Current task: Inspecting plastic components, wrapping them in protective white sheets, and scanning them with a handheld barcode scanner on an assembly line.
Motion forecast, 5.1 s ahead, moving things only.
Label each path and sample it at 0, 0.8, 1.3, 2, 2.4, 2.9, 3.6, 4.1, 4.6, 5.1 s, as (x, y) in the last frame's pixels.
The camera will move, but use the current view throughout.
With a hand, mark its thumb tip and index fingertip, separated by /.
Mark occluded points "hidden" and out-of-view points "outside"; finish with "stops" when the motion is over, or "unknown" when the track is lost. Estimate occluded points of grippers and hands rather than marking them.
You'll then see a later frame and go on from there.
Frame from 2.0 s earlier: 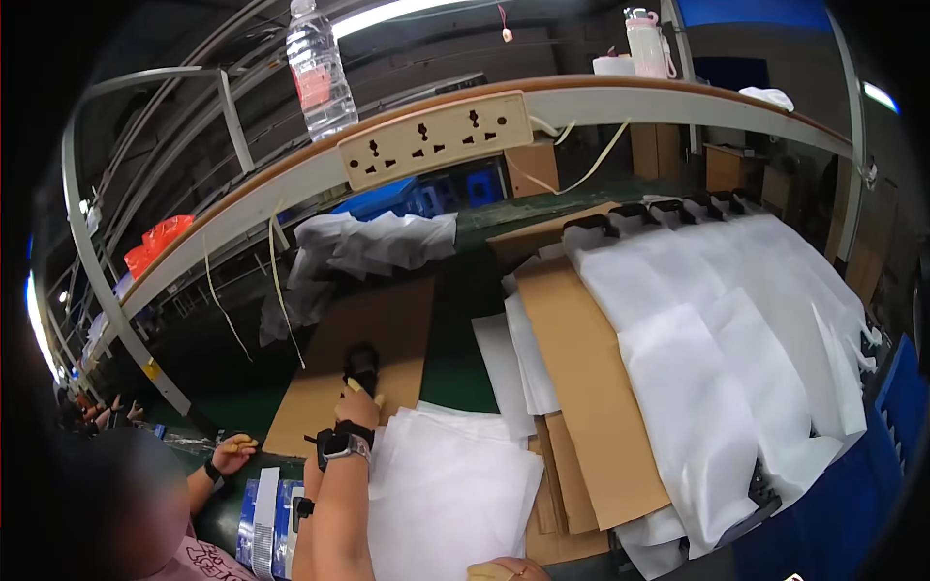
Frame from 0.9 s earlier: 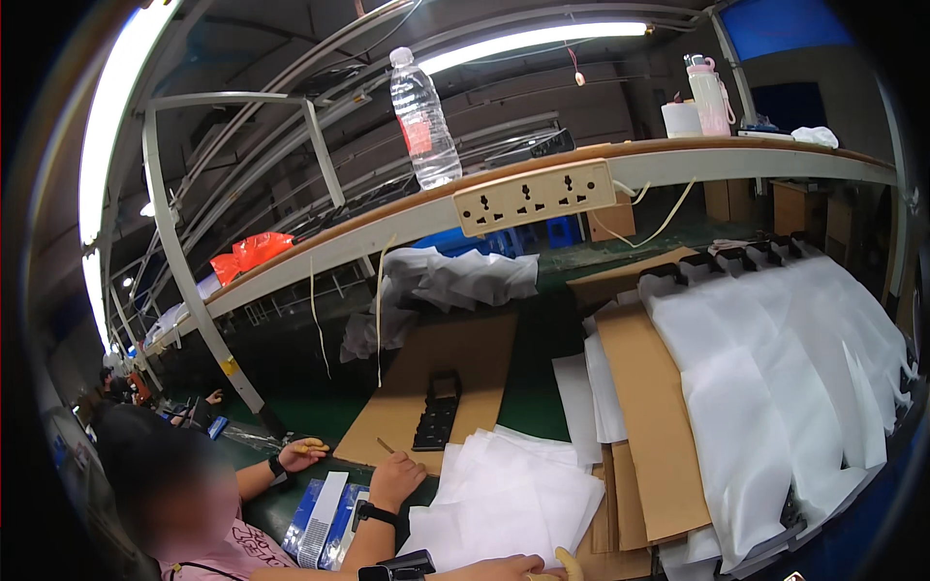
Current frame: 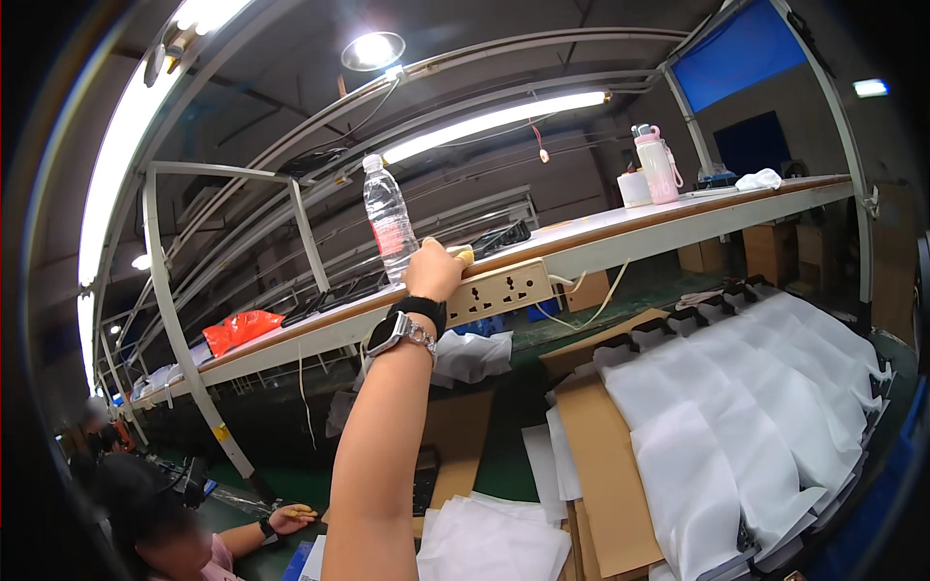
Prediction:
black plastic housing: hidden hidden hidden hidden (452, 557) (448, 575) outside (413, 574) (403, 568) (446, 544)
white foam sheet: (689, 487) (695, 489) (668, 542) (422, 565) (500, 579) outside stops
left hand: (465, 255)/(442, 253) (636, 518)/(642, 499) (605, 560)/(652, 489) outside/(401, 563) outside outside outside outside/(436, 576) (373, 565)/(418, 555) outside/(433, 561)

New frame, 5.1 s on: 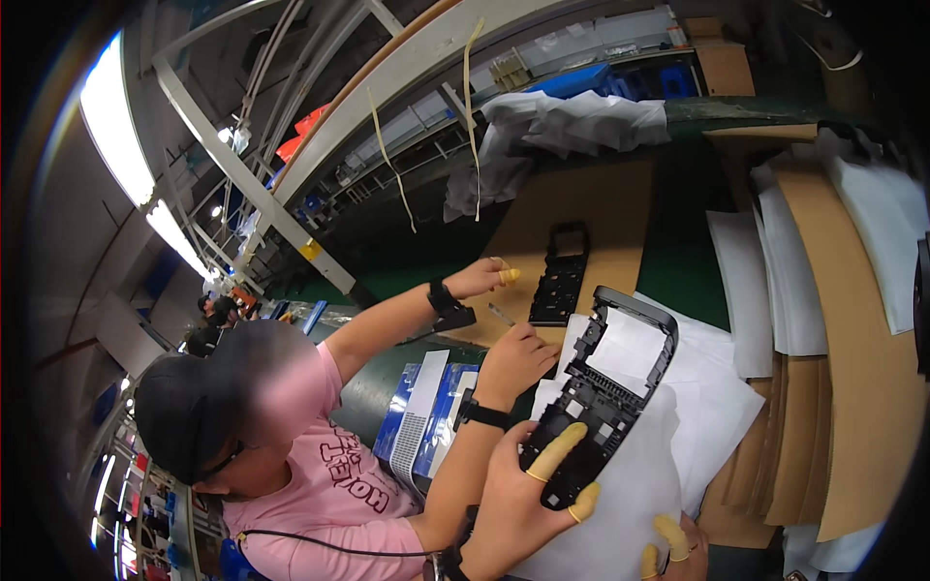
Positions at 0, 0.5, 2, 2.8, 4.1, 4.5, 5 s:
black plastic housing: (597, 398) (625, 260) (573, 262) stops
white foam sheet: (628, 487) (628, 487) (615, 458) hidden hidden hidden hidden
stack of white foam sheets: (676, 421) (676, 421) (627, 430) (661, 485) (615, 441) (626, 429) (608, 427)
left hand: (592, 490)/(573, 425) (634, 310)/(611, 287) (606, 394)/(571, 369) (523, 579)/(537, 501) (593, 423)/(589, 403) (589, 441)/(596, 385) (562, 366)/(537, 331)
right hand: (651, 551)/(659, 520) (648, 544)/(653, 510) (632, 547)/(672, 496) (617, 534)/(671, 464) (617, 565)/(611, 530) (611, 577)/(610, 543) (606, 554)/(606, 519)

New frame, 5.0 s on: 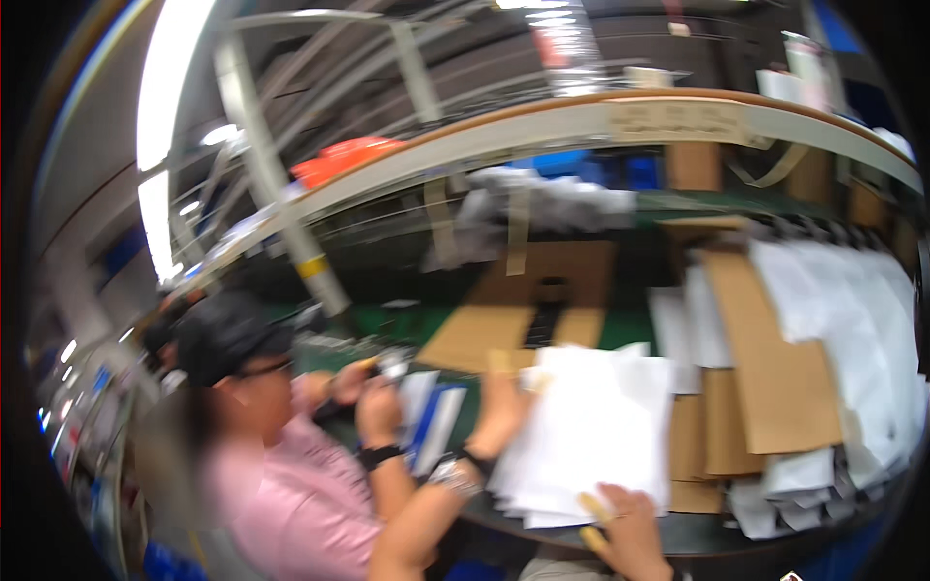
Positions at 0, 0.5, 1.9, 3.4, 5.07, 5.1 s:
black plastic housing: hidden (782, 224) (656, 390) (622, 439) (570, 449) (570, 450)
white foam sheet: (792, 290) (792, 290) (609, 405) (577, 427) hidden hidden
stack of white foam sheets: (589, 433) (617, 417) stops
left hand: (556, 384)/(535, 360) (635, 317)/(691, 355) (592, 492)/(612, 470) (516, 484)/(536, 459) (508, 501)/(557, 493) (509, 502)/(558, 495)
right hand: (595, 532)/(594, 497) (597, 534)/(598, 497) (592, 534)/(594, 509) (635, 522)/(640, 514) (616, 528)/(619, 498) (616, 527)/(619, 499)

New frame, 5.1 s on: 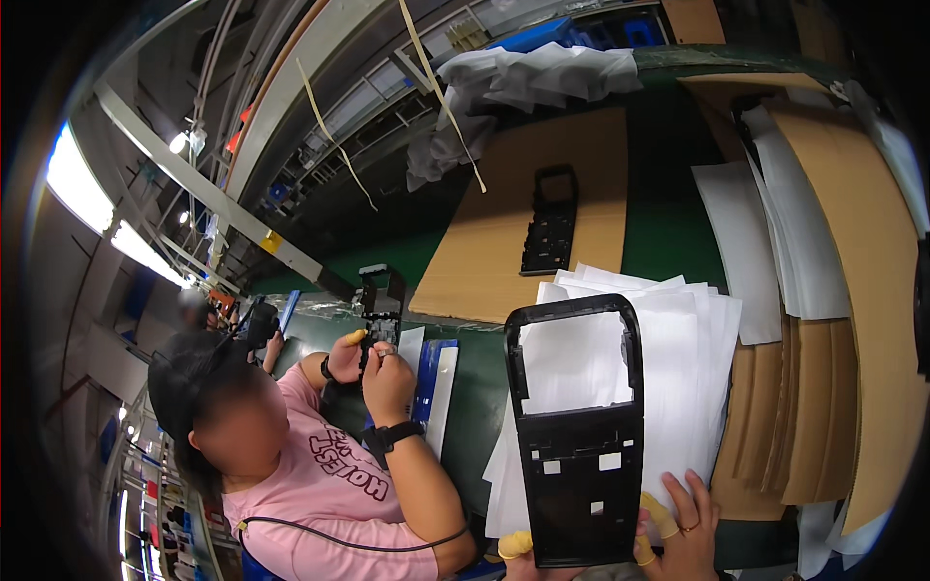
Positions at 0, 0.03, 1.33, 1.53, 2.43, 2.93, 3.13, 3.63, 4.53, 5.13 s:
black plastic housing: (578, 433) (578, 433) (529, 451) (524, 446) (534, 445) (537, 438) (549, 442) (567, 452) (565, 453) (561, 459)
left hand: (494, 526)/(570, 483) (495, 527)/(572, 484) (452, 487)/(556, 432) (449, 490)/(544, 433) (457, 479)/(563, 430) (458, 480)/(550, 432) (464, 477)/(569, 429) (480, 482)/(595, 431) (506, 501)/(607, 440) (498, 509)/(603, 445)

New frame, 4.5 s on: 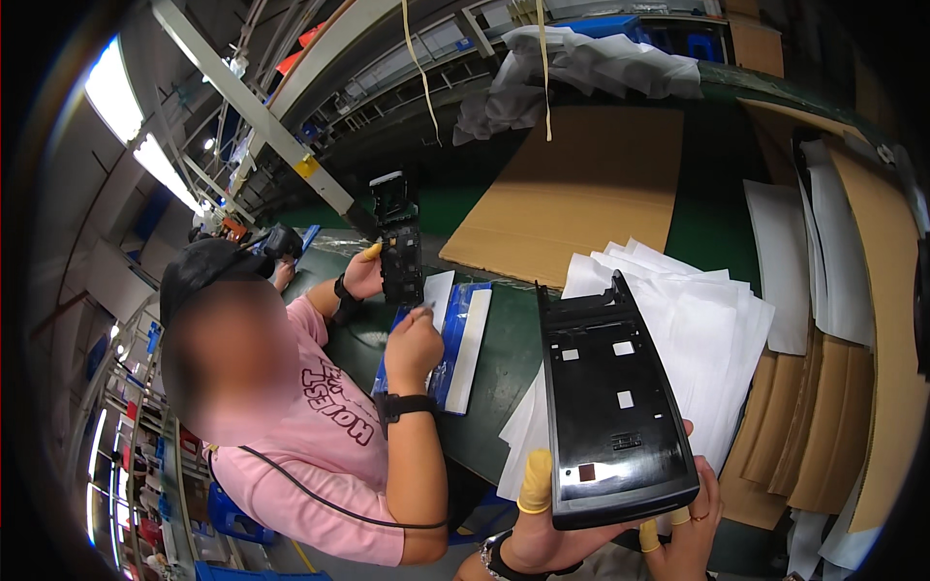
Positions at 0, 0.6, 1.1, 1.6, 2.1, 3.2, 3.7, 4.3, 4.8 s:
black plastic housing: (613, 407) (605, 406) (533, 369) (536, 355) (530, 349) hidden hidden (693, 392) (693, 392)
black plastic housing: hidden hidden hidden hidden hidden hidden hidden (674, 283) (532, 303)
white foam sheet: hidden hidden hidden hidden hidden hidden hidden (745, 358) (621, 379)
left hand: (542, 453)/(644, 407) (534, 460)/(641, 410) (488, 401)/(537, 383) (494, 368)/(495, 350) (550, 393)/(508, 357) unknown

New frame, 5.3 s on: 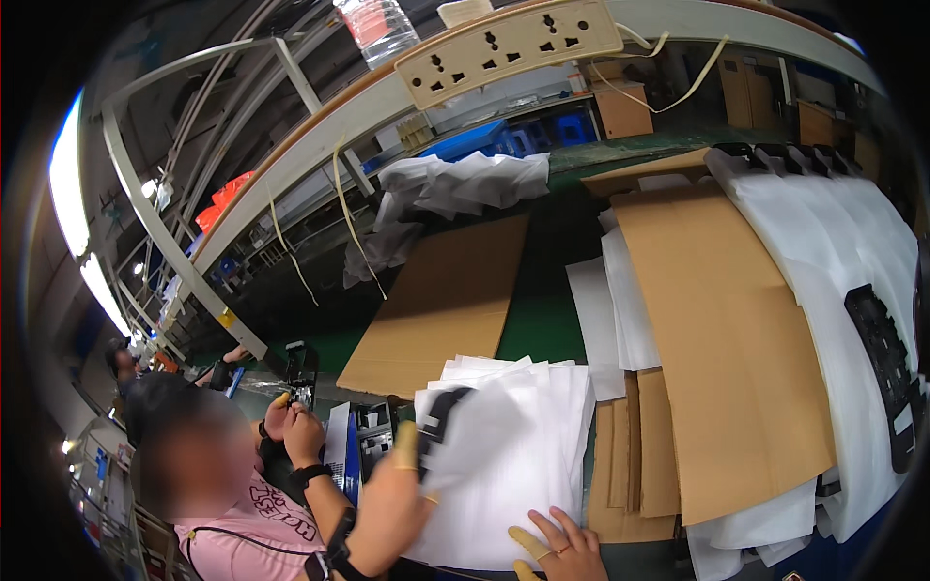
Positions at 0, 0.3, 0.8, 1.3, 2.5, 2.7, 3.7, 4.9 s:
black plastic housing: (440, 428) (476, 468) (458, 458) (531, 500) (419, 499) (417, 505) (455, 494) (460, 470)
white foam sheet: (477, 433) (518, 449) (500, 463) (571, 477) hidden hidden hidden hidden
left hand: (435, 494)/(408, 436) (490, 517)/(459, 459) (465, 498)/(441, 449) (517, 561)/(498, 489) (382, 543)/(457, 490) (363, 555)/(448, 500) (468, 541)/(430, 490) (407, 441)/(449, 431)

